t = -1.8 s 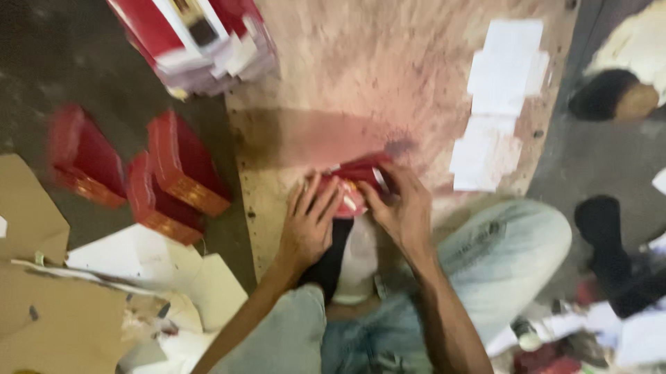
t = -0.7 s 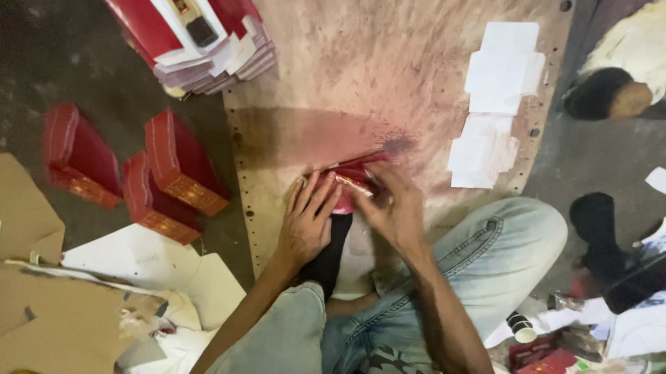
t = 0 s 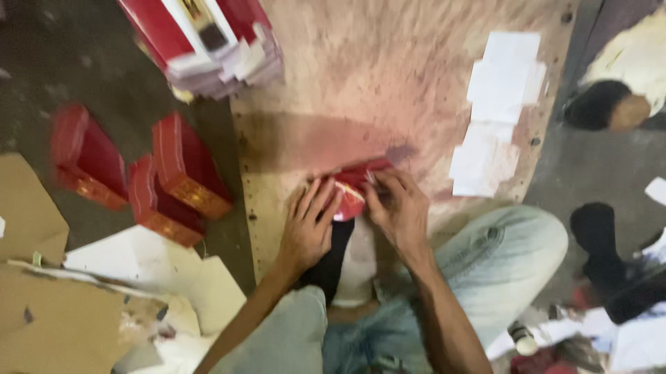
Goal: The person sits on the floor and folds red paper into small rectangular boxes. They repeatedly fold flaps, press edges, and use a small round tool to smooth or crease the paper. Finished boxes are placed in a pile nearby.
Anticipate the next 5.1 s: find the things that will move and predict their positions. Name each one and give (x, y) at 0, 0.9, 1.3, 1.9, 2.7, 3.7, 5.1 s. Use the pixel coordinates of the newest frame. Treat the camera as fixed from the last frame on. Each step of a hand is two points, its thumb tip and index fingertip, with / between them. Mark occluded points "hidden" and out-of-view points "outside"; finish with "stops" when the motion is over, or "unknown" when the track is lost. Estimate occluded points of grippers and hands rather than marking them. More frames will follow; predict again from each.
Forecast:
stack of red paper sleeves: (354, 187) (353, 187) (348, 188) (348, 183) (346, 183) (347, 184) (340, 187)
left hand: (328, 219)/(338, 189) (324, 214)/(337, 189) (320, 217)/(332, 189) (324, 218)/(330, 188) (323, 217)/(328, 187) (323, 218)/(327, 188) (315, 212)/(322, 189)
right hand: (367, 189)/(373, 173) (362, 184)/(371, 168) (364, 178)/(375, 167) (359, 186)/(367, 171) (354, 186)/(361, 169) (351, 186)/(357, 172) (348, 185)/(358, 161)

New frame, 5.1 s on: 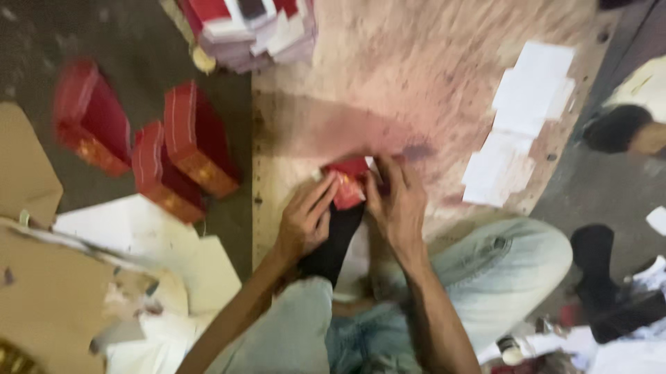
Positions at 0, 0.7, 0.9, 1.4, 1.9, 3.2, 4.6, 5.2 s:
stack of red paper sleeves: (354, 180) (360, 178) (363, 176) (361, 175) (369, 171) (364, 183) (362, 177) (370, 173)
left hand: (324, 202)/(335, 180) (323, 202)/(332, 180) (322, 203)/(331, 179) (321, 200)/(327, 180) (355, 161)/(351, 145) (373, 186)/(378, 177) (352, 172)/(355, 152) (362, 189)/(362, 166)
right hand: (363, 179)/(377, 155) (358, 180)/(367, 155) (353, 183)/(365, 157) (349, 181)/(360, 157) (369, 188)/(380, 168) (400, 164)/(397, 144) (358, 207)/(377, 160) (388, 174)/(389, 144)

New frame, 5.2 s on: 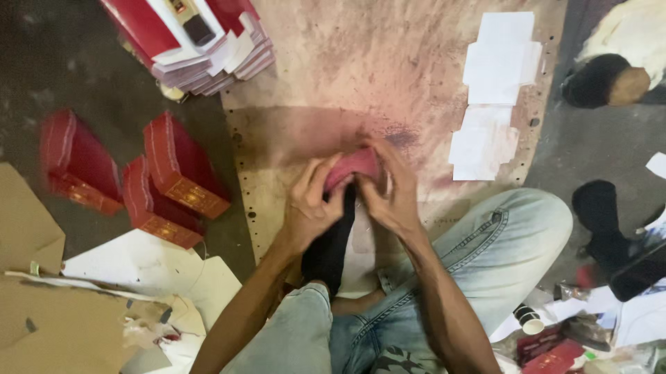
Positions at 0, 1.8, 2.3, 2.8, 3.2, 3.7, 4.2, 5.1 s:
stack of red paper sleeves: (353, 169) hidden outside outside outside hidden hidden hidden
stack of red paper sleeves: hidden outside outside outside (393, 99) (350, 153) (352, 182) (336, 192)
left hand: (348, 187)/(344, 164) outside outside outside (352, 123)/(363, 81) (356, 165)/(350, 127) (350, 170)/(358, 155) (352, 182)/(354, 165)

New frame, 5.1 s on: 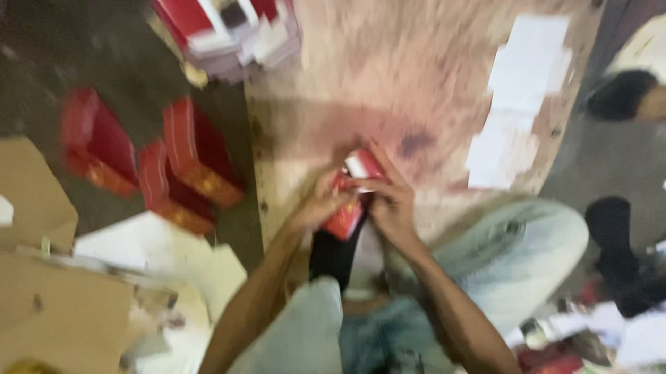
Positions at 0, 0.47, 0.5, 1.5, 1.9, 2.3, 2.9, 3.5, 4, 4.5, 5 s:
stack of red paper sleeves: (351, 193) (355, 193) (361, 185) (365, 168) (366, 167) (370, 159) (362, 170) (360, 172) (364, 176) (366, 170) (368, 184)
left hand: (367, 184)/(369, 167) (370, 190)/(375, 176) (370, 192)/(375, 176) (373, 184)/(351, 142) (352, 189)/(351, 149) (347, 173)/(360, 154) (370, 186)/(349, 137) (348, 160)/(352, 149) (352, 171)/(351, 158) (356, 179)/(350, 157) (371, 167)/(376, 144)
right hand: (377, 179)/(367, 162) (403, 166)/(398, 139) (407, 164)/(411, 131) (423, 137)/(392, 108) (359, 207)/(367, 169) (420, 175)/(437, 144) (372, 191)/(393, 136) (356, 207)/(360, 165) (374, 195)/(424, 156) (372, 179)/(417, 135) (378, 173)/(383, 147)

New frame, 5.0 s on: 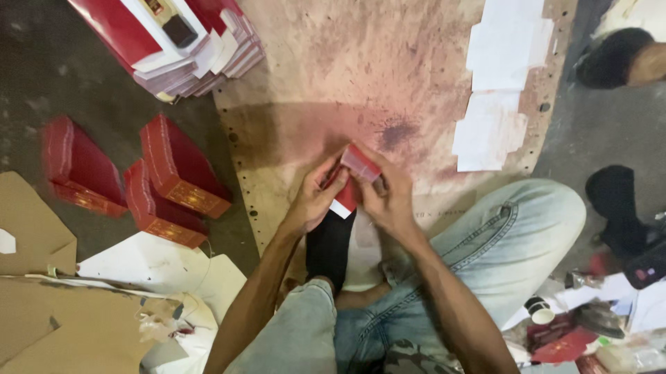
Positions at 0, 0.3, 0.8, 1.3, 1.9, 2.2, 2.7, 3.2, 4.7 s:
stack of red paper sleeves: (350, 181) (348, 183) (353, 167) (362, 116) (470, 59) (459, 67) (467, 55) (474, 51) (472, 55)
left hand: (351, 163)/(356, 138) (356, 166)/(360, 145) (351, 166)/(345, 136) (326, 146)/(339, 115) (451, 65)/(455, 46) (451, 67)/(450, 55) (436, 72)/(464, 52) (437, 86)/(459, 58) (436, 84)/(455, 57)
right hand: (360, 168)/(363, 141) (354, 166)/(359, 139) (385, 143)/(382, 103) (386, 101)/(415, 48) (433, 92)/(470, 46) (429, 93)/(488, 43) (429, 84)/(494, 28) (460, 58)/(554, 15) (464, 82)/(499, 49)

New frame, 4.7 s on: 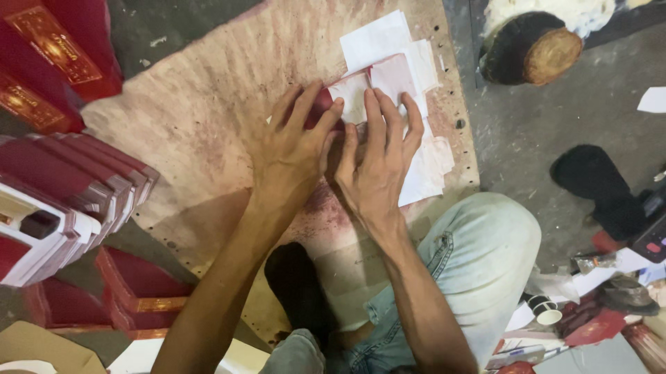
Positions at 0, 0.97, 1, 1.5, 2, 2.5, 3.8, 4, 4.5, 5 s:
stack of red paper sleeves: (352, 99) (354, 96) (358, 95) (357, 96) (359, 96) (324, 114) (341, 103) (343, 104) (338, 101) (329, 106)
round black tool with wooden knob: (532, 50) (532, 50) (532, 50) (651, 13) (540, 80) (362, 97) (373, 121) (415, 88) (431, 86) (382, 62)
left hand: (333, 134)/(337, 103) (334, 137)/(339, 105) (334, 137)/(340, 106) (335, 139)/(335, 107) (336, 134)/(329, 89) (332, 137)/(293, 79) (332, 136)/(326, 95) (323, 142)/(358, 108) (331, 136)/(358, 107) (328, 134)/(357, 97)
right hand: (353, 130)/(369, 92) (406, 95)/(453, 62) (420, 93)/(472, 60) outside (517, 68)/(543, 37) (342, 126)/(363, 80) (353, 131)/(369, 95) (396, 101)/(413, 72) (409, 63)/(454, 31) (368, 34)/outside

